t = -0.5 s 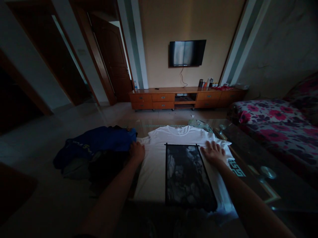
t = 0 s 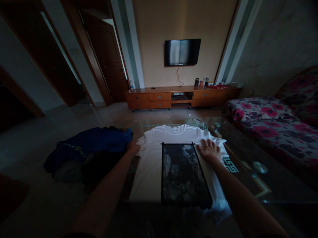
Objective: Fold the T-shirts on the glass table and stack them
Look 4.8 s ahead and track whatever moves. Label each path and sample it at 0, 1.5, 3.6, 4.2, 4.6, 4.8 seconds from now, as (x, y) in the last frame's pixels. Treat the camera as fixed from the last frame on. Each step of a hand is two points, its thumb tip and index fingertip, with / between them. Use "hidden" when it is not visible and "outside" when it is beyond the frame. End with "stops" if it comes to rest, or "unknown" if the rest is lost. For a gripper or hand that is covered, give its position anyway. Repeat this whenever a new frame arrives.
right hand: (198, 145)/(204, 140) (198, 145)/(204, 140) (218, 141)/(221, 143) (197, 151)/(196, 151) (192, 147)/(190, 145) (189, 152)/(187, 144)

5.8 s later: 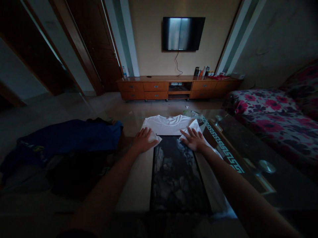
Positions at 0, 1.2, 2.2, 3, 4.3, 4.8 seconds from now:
white T-shirt with black graphic print: (175, 163) (169, 161) (169, 177) outside outside outside
left hand: (158, 141)/(152, 130) (133, 149)/(132, 142) unknown

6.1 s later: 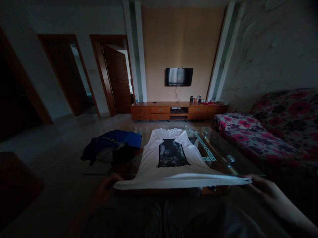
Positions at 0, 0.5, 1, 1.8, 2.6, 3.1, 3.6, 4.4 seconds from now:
white T-shirt with black graphic print: (173, 161) (172, 161) (173, 155) (172, 156) (171, 151) (171, 152) stops
left hand: (122, 183)/(121, 184) (122, 178)/(122, 178) (139, 144)/(139, 145) (145, 145)/(144, 146) (152, 154)/(152, 150) (141, 163)/(141, 164) (142, 161)/(140, 163) (161, 161)/(160, 156)
right hand: (244, 187)/(240, 183) (241, 182)/(239, 179) (209, 148)/(210, 151) (197, 145)/(199, 146) (187, 152)/(188, 148) unknown

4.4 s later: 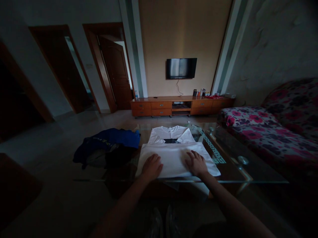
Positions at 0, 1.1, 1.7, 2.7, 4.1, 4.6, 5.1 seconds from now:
white T-shirt with black graphic print: (174, 155) (175, 154) (175, 156) (173, 158) (175, 160) (174, 165) (174, 164)
left hand: (160, 164)/(160, 159) (152, 164)/(149, 155) (165, 154)/(166, 149) (152, 153)/(148, 145) (151, 144)/(149, 145) (151, 134)/(149, 133) (154, 133)/(154, 132)
right hand: (188, 159)/(189, 153) (201, 165)/(201, 156) (167, 155)/(170, 147) (196, 152)/(198, 145) (195, 143)/(199, 140) (189, 132)/(191, 131) (185, 130)/(186, 131)

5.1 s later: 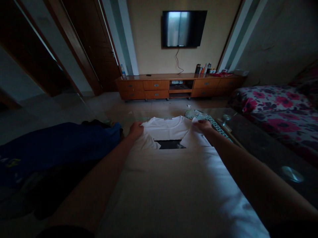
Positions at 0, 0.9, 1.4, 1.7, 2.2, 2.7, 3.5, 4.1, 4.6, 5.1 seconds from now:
white T-shirt with black graphic print: (175, 177) outside (184, 236) outside outside outside outside outside outside outside
left hand: (143, 127)/(144, 125) (130, 205)/(138, 187) (139, 191)/(146, 176) (129, 211)/(146, 189) outside/(144, 230) outside (116, 220)/(111, 232) (122, 211)/(117, 219) (112, 216)/(110, 215) (146, 219)/(153, 197)
right hand: (192, 122)/(193, 124) (215, 189)/(212, 168) (207, 180)/(206, 173) (227, 201)/(221, 194) outside/(221, 224) unknown

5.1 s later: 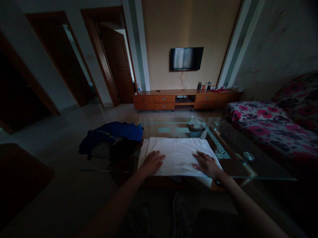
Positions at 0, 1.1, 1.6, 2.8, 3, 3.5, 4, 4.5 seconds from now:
left hand: (161, 163)/(164, 157) (171, 146)/(170, 140) (167, 145)/(164, 139) (179, 153)/(180, 149) (177, 156)/(178, 149) (160, 158)/(160, 149) (156, 154)/(155, 146) (170, 163)/(172, 153)
right hand: (195, 167)/(193, 155) (172, 145)/(174, 138) (182, 145)/(188, 139) (181, 155)/(181, 146) (181, 156)/(181, 148) (194, 156)/(197, 148) (201, 156)/(204, 148) (190, 159)/(191, 149)

